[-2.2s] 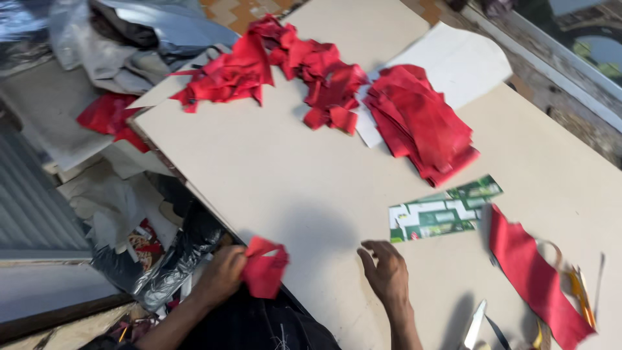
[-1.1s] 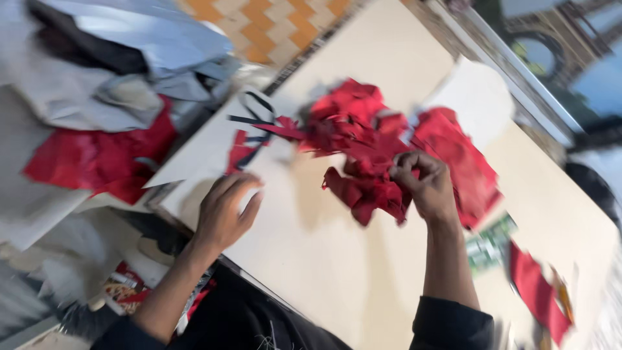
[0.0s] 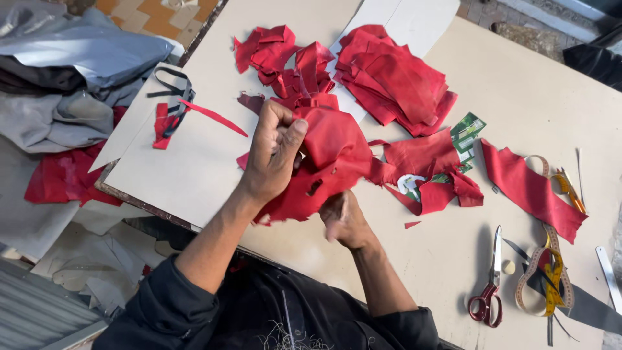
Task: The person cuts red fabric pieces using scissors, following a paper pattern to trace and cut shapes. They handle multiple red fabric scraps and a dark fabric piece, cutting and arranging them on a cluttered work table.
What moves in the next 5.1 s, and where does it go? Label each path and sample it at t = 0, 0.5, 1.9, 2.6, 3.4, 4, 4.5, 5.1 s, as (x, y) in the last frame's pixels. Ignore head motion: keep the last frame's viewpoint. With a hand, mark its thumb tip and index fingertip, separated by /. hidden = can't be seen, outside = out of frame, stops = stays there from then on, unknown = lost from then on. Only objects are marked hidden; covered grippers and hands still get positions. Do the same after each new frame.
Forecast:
red-handled scissors: (492, 284) (492, 284) (492, 284) (492, 284) (504, 285) (478, 339) outside (415, 344)
large ragged red fabric piece: (316, 165) (323, 215) (332, 246) (333, 247) (326, 241) (318, 233) (321, 233) (314, 229)
left hand: (300, 127)/(292, 131) (272, 234)/(268, 252) (331, 257)/(333, 222) (337, 210)/(343, 179) (255, 233)/(239, 232) (287, 210)/(284, 208) (393, 308)/(399, 304) (396, 312)/(394, 308)
right hand: (326, 221)/(315, 183) (411, 248)/(408, 251) (425, 288)/(434, 299) (385, 296)/(400, 266) (475, 306)/(495, 304) outside outside outside

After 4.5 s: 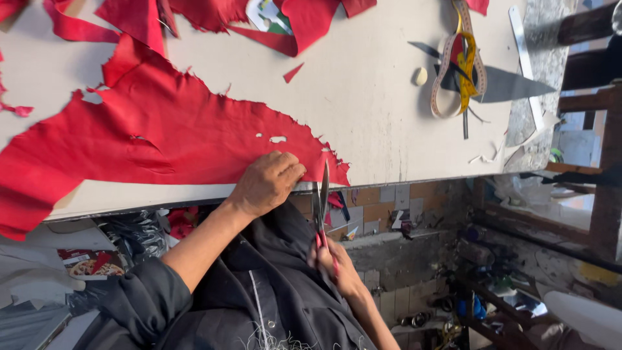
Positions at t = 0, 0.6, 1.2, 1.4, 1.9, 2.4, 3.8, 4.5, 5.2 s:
red-handled scissors: (322, 219) (331, 203) (366, 138) (349, 131) (319, 128) (295, 127) (209, 216) (203, 206) (294, 149)
large ragged red fabric piece: (170, 131) (165, 128) (190, 117) (191, 121) (200, 122) (190, 112) (178, 124) (179, 122) (192, 123)
left hand: (301, 175)/(304, 168) (308, 177)/(304, 174) (316, 168)/(313, 164) (316, 168)/(313, 163) (318, 171)/(314, 167) (321, 175)/(315, 166) (181, 184)/(175, 176) (181, 184)/(179, 178) (235, 176)/(233, 176)
right hand: (325, 250)/(318, 259) (332, 229)/(331, 248) (397, 146)/(400, 153) (376, 149)/(386, 144) (340, 149)/(353, 146) (314, 145)/(335, 143) (210, 247)/(209, 256) (194, 225)/(196, 250) (317, 175)/(336, 175)

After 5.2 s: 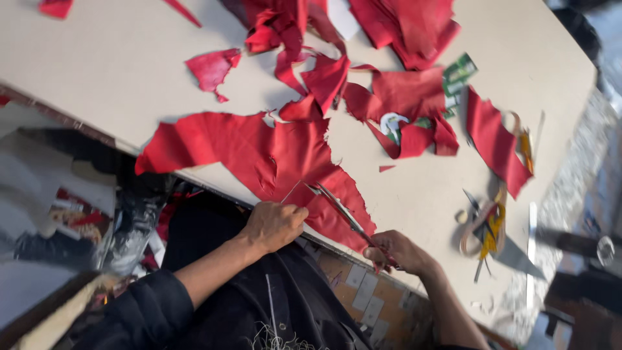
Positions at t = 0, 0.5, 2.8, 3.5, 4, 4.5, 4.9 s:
red-handled scissors: (352, 224) (339, 204) (408, 213) (408, 213) (408, 213) (408, 213) (411, 222)
large ragged red fabric piece: (277, 160) (264, 152) (402, 200) (402, 200) (272, 165) (331, 181) (371, 165)
right hand: (363, 253)/(373, 261) (355, 230)/(373, 228) outside outside (355, 220)/(364, 211) (391, 185)/(400, 188) (415, 236)/(429, 227)

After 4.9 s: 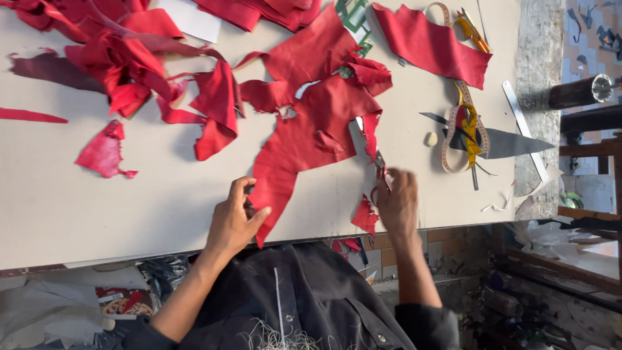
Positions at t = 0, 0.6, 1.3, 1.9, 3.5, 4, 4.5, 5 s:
red-handled scissors: (377, 163) (374, 220) (310, 230) (287, 248) (411, 182) stops
large ragged red fabric piece: (311, 131) (309, 140) (318, 161) (276, 164) hidden (305, 58) (296, 53) (296, 53)
dark fabric panel with maroon patch: hidden hidden hidden hidden outside outside outside (309, 171)
left hand: (269, 209)/(252, 181) (280, 230)/(283, 215) (280, 255)/(285, 231) (192, 229)/(192, 201) unknown
right hand: (383, 178)/(392, 162) (368, 249)/(369, 260) (296, 241)/(287, 255) (305, 271)/(295, 287) (412, 233)/(422, 229) (445, 335)/(478, 348) (365, 241)/(374, 230) (321, 209)/(322, 187)

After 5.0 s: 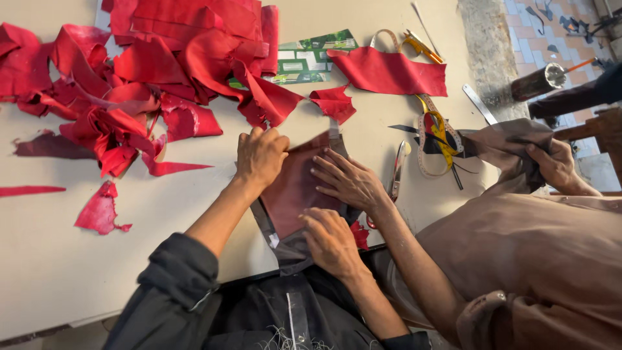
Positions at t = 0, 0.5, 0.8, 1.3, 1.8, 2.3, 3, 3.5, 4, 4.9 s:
dark fabric panel with maroon patch: (296, 199) (282, 225) (265, 181) (262, 149) (267, 189) (264, 196) (262, 189) (240, 222) (241, 218) (228, 222)
left hand: (290, 151)/(288, 144) (220, 233)/(224, 224) (203, 164)/(200, 155) (187, 206)/(195, 199) (269, 249)/(262, 210) (270, 221)/(259, 202) (258, 272)/(264, 248) (183, 204)/(195, 193) (220, 215)/(205, 182) (211, 232)/(200, 199)
right hand: (306, 234)/(301, 213) (303, 226)/(295, 219) (323, 148)/(319, 140) (333, 196)/(325, 188) (272, 244)/(275, 207) (334, 212)/(335, 202) (315, 245)/(311, 233) (254, 242)/(258, 232) (255, 249)/(252, 231) (237, 282)/(230, 280)

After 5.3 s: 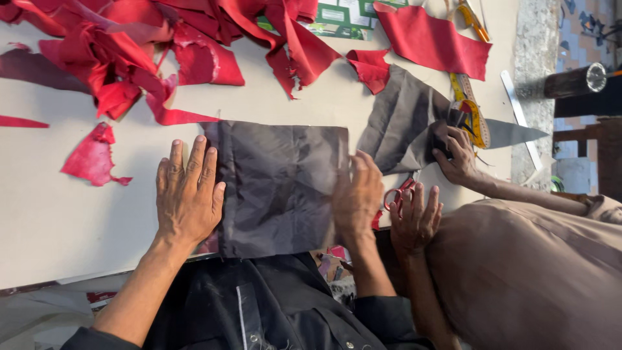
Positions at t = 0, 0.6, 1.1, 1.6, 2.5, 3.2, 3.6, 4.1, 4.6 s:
dark fabric panel with maroon patch: (277, 190) (276, 190) (276, 190) (276, 190) (273, 194) (241, 105) (252, 138) (214, 174) (217, 173)
left hand: (224, 186)/(215, 151) (263, 191)/(247, 144) (266, 187)/(249, 138) (265, 183)/(249, 135) (235, 150)/(230, 125) (231, 187)/(237, 183) (239, 211)/(248, 200) (176, 126)/(167, 107) (238, 94)/(226, 49)
right hand: (340, 168)/(352, 155) (277, 183)/(305, 145) (276, 180)/(305, 141) (278, 178)/(305, 140) (297, 146)/(305, 129) (326, 147)/(317, 143) (320, 169)/(310, 163) (296, 178)/(301, 168) (366, 150)/(382, 137)

